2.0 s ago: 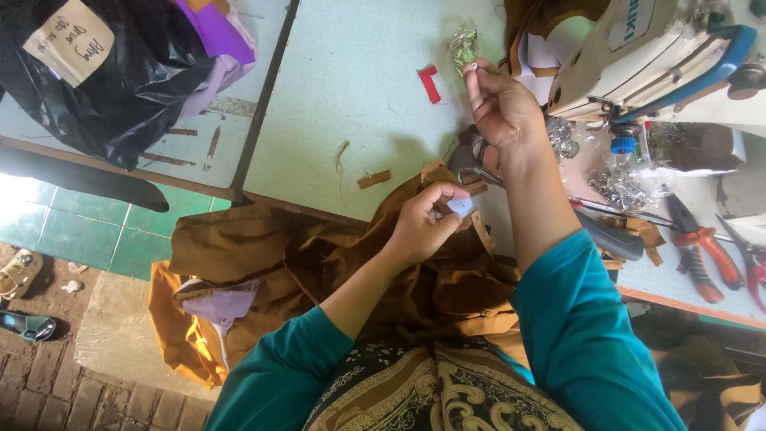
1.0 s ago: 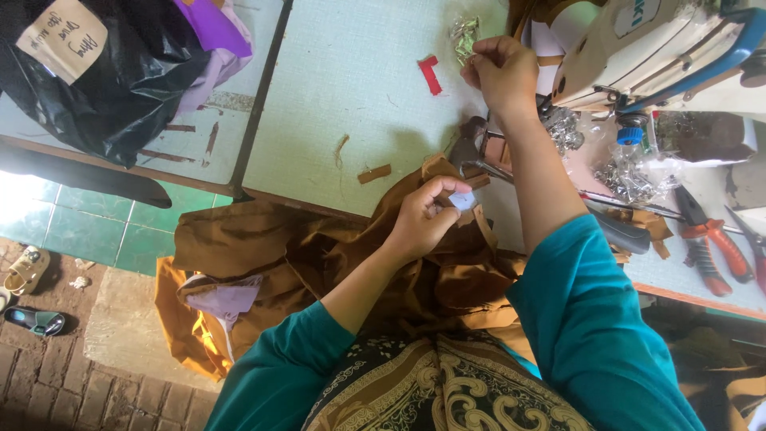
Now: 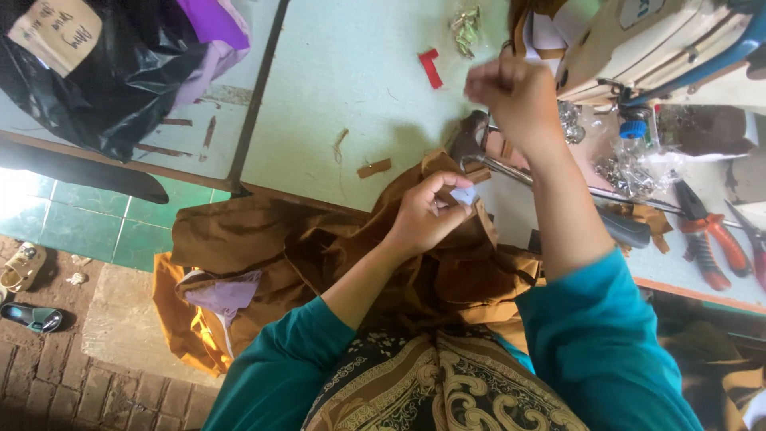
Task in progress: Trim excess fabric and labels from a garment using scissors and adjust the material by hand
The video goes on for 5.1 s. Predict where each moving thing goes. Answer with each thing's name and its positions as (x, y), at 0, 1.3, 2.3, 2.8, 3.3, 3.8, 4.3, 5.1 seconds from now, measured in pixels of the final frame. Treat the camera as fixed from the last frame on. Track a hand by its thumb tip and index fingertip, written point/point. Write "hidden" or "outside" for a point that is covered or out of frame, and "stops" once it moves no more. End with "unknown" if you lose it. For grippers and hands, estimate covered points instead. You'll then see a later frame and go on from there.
brown garment: (371, 254) (388, 261) (387, 260) (390, 260) stops
right hand: (473, 86)/(468, 82) (486, 193)/(489, 196) (483, 209)/(478, 208) (481, 218)/(486, 209) (484, 222)/(490, 217) (489, 218)/(492, 206) (479, 217)/(486, 209) (487, 213)/(486, 210)

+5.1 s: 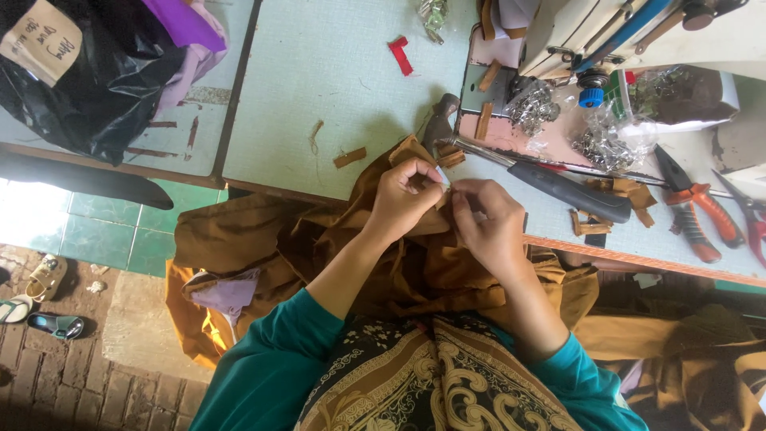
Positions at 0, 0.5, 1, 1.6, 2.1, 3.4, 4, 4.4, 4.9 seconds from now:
brown garment: (371, 249) (387, 249) (393, 257) (391, 263) (385, 262) (370, 257) stops
orange-handled pliers: (691, 204) (691, 204) (691, 204) (691, 198) (654, 260) (493, 224) stops
right hand: (458, 193)/(457, 190) (442, 204)/(446, 192) (604, 195)/(610, 176) (674, 215)/(712, 218) (649, 288)/(626, 276) (508, 228)/(490, 238) (501, 222)/(500, 244) (506, 225)/(506, 245) (504, 217)/(507, 239)

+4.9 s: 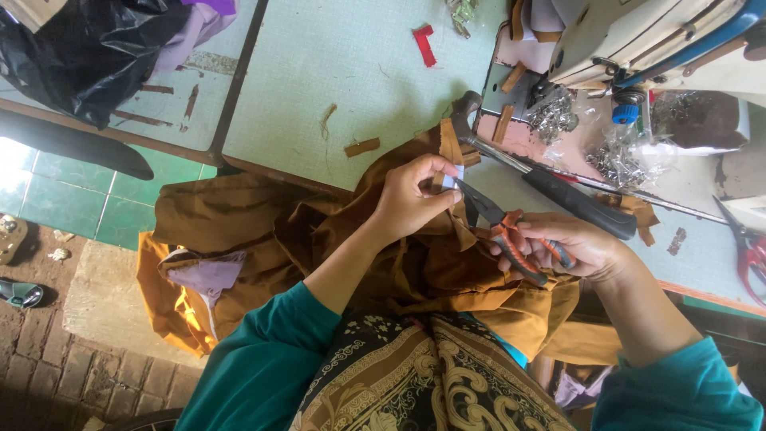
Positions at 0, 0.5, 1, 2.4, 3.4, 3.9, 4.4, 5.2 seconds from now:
orange-handled pliers: (505, 226) (504, 219) (504, 217) (522, 219) (519, 211) (518, 211) (510, 218) (531, 229)
left hand: (458, 193)/(455, 169) (457, 193)/(458, 172) (451, 189)/(456, 170) (453, 198)/(456, 170) (454, 198)/(454, 170) (454, 196)/(455, 169) (453, 196)/(458, 168) (465, 207)/(473, 190)
right hand: (520, 223)/(520, 246) (512, 234)/(517, 248) (507, 242)/(525, 237) (525, 241)/(535, 229) (527, 226)/(536, 216) (524, 230)/(530, 220) (514, 241)/(526, 230) (533, 253)/(547, 239)

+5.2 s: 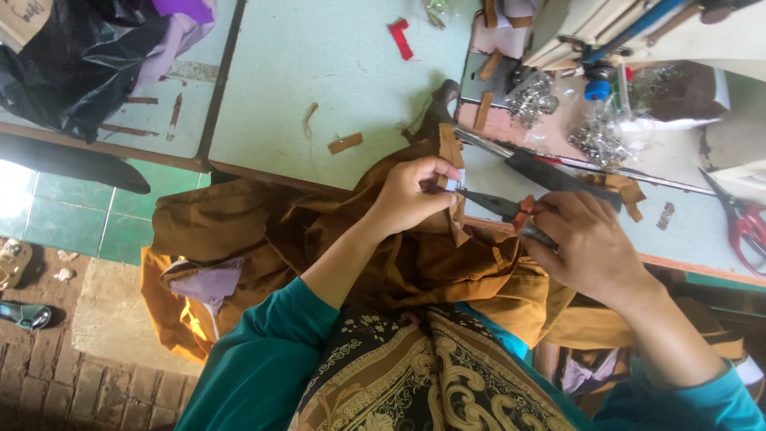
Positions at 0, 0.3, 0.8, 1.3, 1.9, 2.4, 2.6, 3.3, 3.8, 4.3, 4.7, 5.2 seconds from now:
brown garment: (381, 251) (385, 256) (384, 256) (390, 259) (386, 251) (387, 247) (389, 247) (392, 242) (369, 243) (361, 240) (353, 242) (354, 245)
orange-handled pliers: (518, 214) (514, 214) (696, 221) (677, 195) stops
claw hammer with black grip: (522, 162) (522, 162) (522, 162) (522, 162) (522, 162) (522, 162) (522, 162) (522, 162) (522, 162) (519, 154) (535, 154) (547, 203)
left hand: (452, 198)/(459, 180) (455, 201)/(460, 182) (450, 198)/(458, 188) (444, 189)/(446, 180) (471, 185)/(470, 179) (465, 167)/(463, 174) (466, 182)/(480, 163) (467, 179)/(480, 162) (463, 204)/(463, 205) (459, 211)/(468, 195) (456, 227)/(474, 193) (456, 232)/(473, 194)
right hand: (522, 239)/(535, 224) (515, 240)/(523, 232) (688, 232)/(695, 229) (662, 209)/(685, 220) (463, 205)/(464, 197) (464, 200)/(468, 204) (467, 196)/(470, 202) (473, 186)/(475, 191) (481, 180)/(475, 179) (485, 155)/(487, 138) (527, 163)/(526, 135) (534, 208)/(534, 182)

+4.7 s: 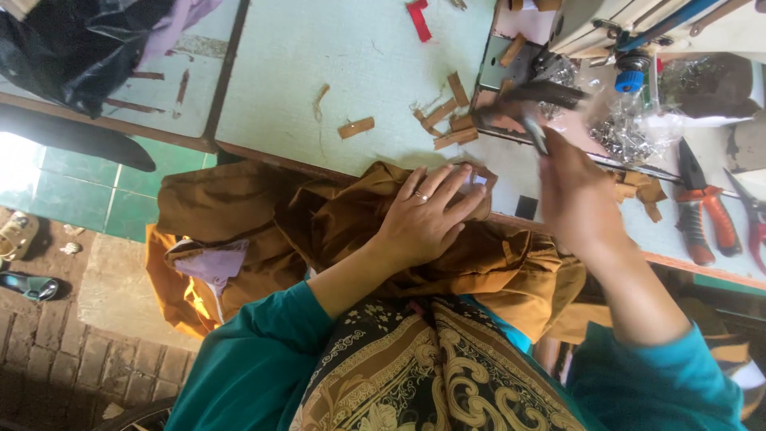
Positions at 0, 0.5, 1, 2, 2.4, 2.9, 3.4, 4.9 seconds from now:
brown garment: (357, 233) (358, 237) (354, 234) (352, 235) (352, 234) (401, 250) (403, 244) (402, 239)
claw hammer with black grip: (548, 150) (559, 203) (560, 216) (555, 218) (557, 216) (558, 181) (545, 167) (545, 167)
left hand: (463, 222)/(483, 188) (462, 227)/(482, 190) (458, 228)/(480, 190) (450, 232)/(483, 195) (452, 233)/(484, 195) (461, 172)/(433, 188) (456, 136)/(439, 160) (465, 125)/(446, 151)
right hand: (541, 160)/(541, 130) (544, 206)/(546, 180) (542, 206)/(528, 178) (537, 213)/(530, 180) (532, 211)/(530, 181) (519, 159)/(509, 145) (493, 170)/(482, 164) (475, 204)/(476, 190)

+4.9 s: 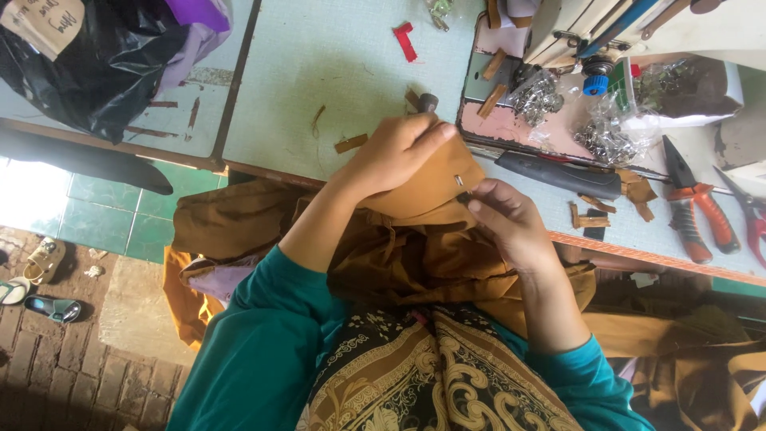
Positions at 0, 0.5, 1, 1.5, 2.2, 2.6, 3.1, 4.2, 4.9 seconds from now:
brown garment: (395, 239) (396, 240) (399, 240) (398, 241) (417, 253) (410, 263) (419, 253) (411, 232) (374, 238)
left hand: (446, 128)/(432, 154) (462, 175)/(464, 144) (457, 173)/(462, 142) (465, 170)/(471, 140) (382, 167)/(397, 155) (347, 232)/(368, 229) (356, 126)/(341, 95) (467, 177)/(479, 170) (360, 187)/(390, 188)
right hand: (465, 205)/(466, 192) (470, 193)/(481, 176) (472, 195)/(486, 169) (476, 176)/(479, 178) (522, 234)/(518, 218) (464, 298)/(453, 256) (554, 277)/(543, 269) (521, 225)/(515, 216) (380, 235)/(380, 191)

